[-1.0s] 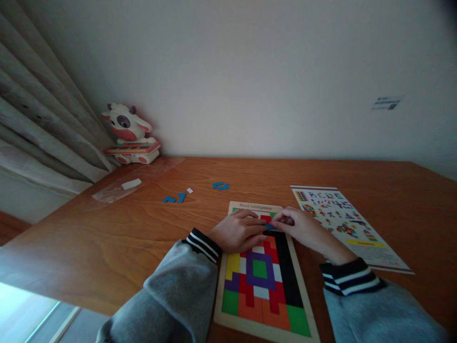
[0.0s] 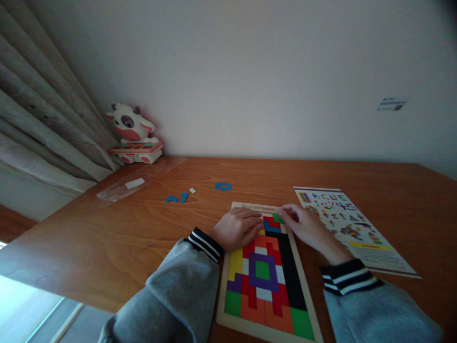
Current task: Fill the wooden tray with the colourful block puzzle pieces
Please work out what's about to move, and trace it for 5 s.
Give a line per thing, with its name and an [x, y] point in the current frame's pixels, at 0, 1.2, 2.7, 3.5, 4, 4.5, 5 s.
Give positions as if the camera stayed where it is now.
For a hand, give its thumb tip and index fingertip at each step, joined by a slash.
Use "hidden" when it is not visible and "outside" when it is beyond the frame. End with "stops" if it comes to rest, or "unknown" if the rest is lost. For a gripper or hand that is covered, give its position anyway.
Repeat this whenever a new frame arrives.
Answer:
blue puzzle piece: [226, 188] [226, 188] [226, 188] [232, 198] [231, 201] [226, 201] [221, 200]
left hand: [261, 228]/[267, 224] [259, 232]/[264, 215] [221, 197]/[225, 189] [229, 201]/[233, 197] [231, 204]/[235, 199] [228, 205]/[233, 203] [224, 202]/[226, 199]
right hand: [278, 210]/[278, 213] [259, 223]/[254, 219] [284, 207]/[285, 210] [284, 204]/[285, 207] stops

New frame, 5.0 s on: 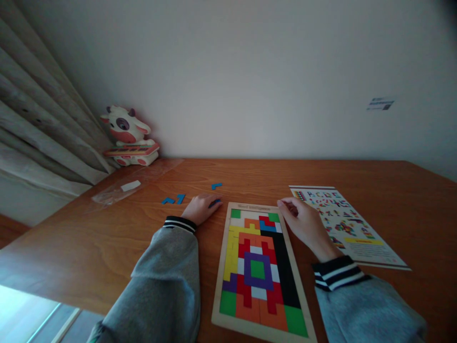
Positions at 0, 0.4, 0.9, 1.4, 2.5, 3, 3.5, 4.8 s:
blue puzzle piece: [217, 201] [235, 203] [253, 218] [270, 204] [256, 216] stops
blue puzzle piece: [216, 186] [216, 186] [216, 186] [216, 186] [216, 186] [216, 186] [223, 194] [236, 222]
left hand: [220, 203]/[222, 199] [233, 199]/[235, 196] [252, 212]/[253, 208] [252, 217]/[255, 215] [257, 231]/[258, 233] [229, 200]/[234, 195] [221, 197]/[224, 195] [237, 218]/[240, 214]
right hand: [279, 203]/[278, 205] [270, 207]/[267, 205] [260, 222]/[254, 215] [270, 207]/[273, 207] [263, 220]/[251, 206] [266, 212]/[262, 201] [265, 212]/[262, 211] [260, 218]/[255, 217]

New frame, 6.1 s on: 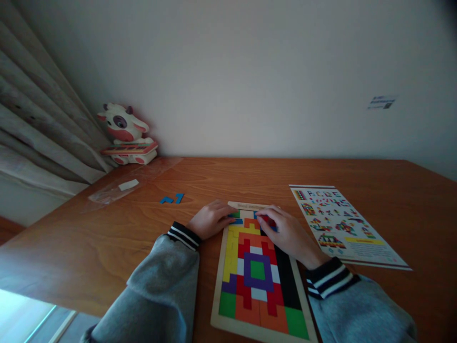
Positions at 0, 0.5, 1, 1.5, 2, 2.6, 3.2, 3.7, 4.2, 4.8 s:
blue puzzle piece: [179, 197] [179, 197] [179, 197] [179, 197] [179, 197] [199, 201] [215, 204] [217, 207] [239, 215] [240, 216]
left hand: [236, 220]/[238, 213] [235, 220]/[230, 207] [229, 213]/[232, 206] [228, 224]/[236, 220] [222, 207]/[226, 195] [201, 200]/[204, 200] [218, 207]/[220, 202] [222, 211]/[225, 202] [243, 221]/[244, 212] [241, 221]/[245, 216]

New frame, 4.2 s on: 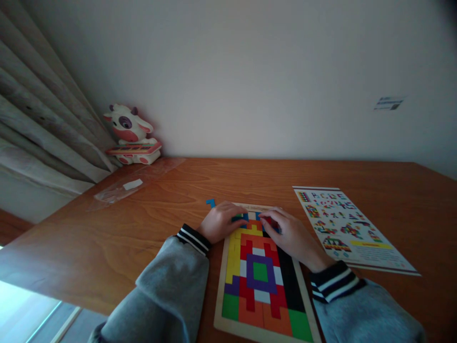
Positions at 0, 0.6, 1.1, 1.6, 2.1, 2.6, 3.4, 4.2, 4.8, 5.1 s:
blue puzzle piece: [243, 216] [243, 217] [236, 209] [248, 211] [245, 212] [243, 212] [243, 215] stops
left hand: [246, 222]/[248, 213] [244, 221]/[248, 217] [237, 209]/[243, 205] [247, 216]/[247, 202] [245, 214]/[238, 215] [246, 222]/[246, 222] [241, 225]/[246, 220] [217, 205]/[217, 203] [223, 207]/[223, 205] [219, 213]/[222, 207]
right hand: [264, 220]/[258, 218] [265, 220]/[259, 217] [264, 220]/[258, 218] [258, 220]/[253, 211] [265, 216]/[260, 211] [265, 216]/[261, 212] [265, 218]/[260, 213] [247, 255]/[247, 226] [249, 234]/[249, 219] [251, 230]/[253, 216]

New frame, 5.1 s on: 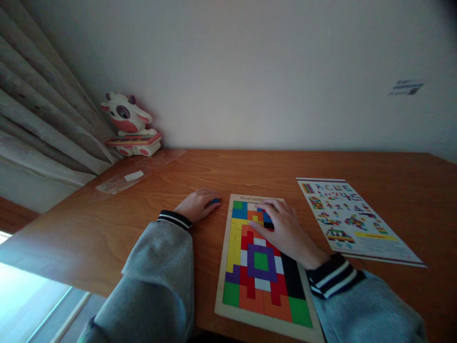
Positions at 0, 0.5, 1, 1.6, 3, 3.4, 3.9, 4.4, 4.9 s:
blue puzzle piece: [214, 201] [212, 202] [214, 198] [254, 190] [250, 205] [251, 203] [257, 203] [253, 196] [261, 193]
left hand: [220, 204]/[223, 199] [218, 204]/[222, 197] [215, 202]/[216, 194] [258, 196]/[258, 199] [242, 209]/[250, 206] [239, 213]/[252, 209] [247, 209]/[249, 205] [244, 203]/[249, 200] [244, 203]/[249, 196]
right hand: [252, 221]/[254, 207] [243, 250]/[236, 218] [247, 241]/[237, 215] [265, 203]/[261, 198] [259, 210]/[254, 205] [261, 208]/[255, 203] [272, 199]/[265, 197] [267, 203]/[262, 200] [266, 199]/[263, 199]

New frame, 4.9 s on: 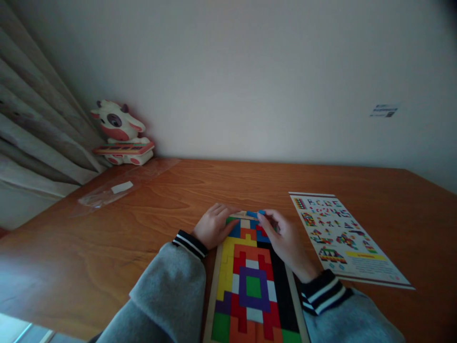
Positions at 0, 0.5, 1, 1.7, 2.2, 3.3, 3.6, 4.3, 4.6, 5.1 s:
blue puzzle piece: [237, 226] [237, 226] [237, 226] [237, 227] [232, 225] [227, 219] [227, 219] [227, 212] [242, 223] hidden
blue puzzle piece: [255, 213] [274, 203] [272, 205] [270, 206] [270, 206] [227, 257] [226, 262] [238, 246] [252, 229] [264, 213]
left hand: [238, 221]/[242, 214] [235, 228]/[249, 218] [226, 227]/[246, 218] [230, 228]/[247, 224] [239, 228]/[241, 220] [235, 221]/[236, 219] [235, 222]/[236, 219] [236, 217]/[235, 210] [249, 229]/[245, 221] [233, 216]/[231, 211]
right hand: [260, 217]/[257, 216] [279, 204]/[275, 205] [277, 206]/[271, 206] [275, 206]/[271, 208] [276, 207]/[271, 208] [227, 338]/[224, 270] [226, 338]/[222, 273] [245, 250]/[240, 245] [253, 229]/[250, 220] [269, 214]/[265, 214]

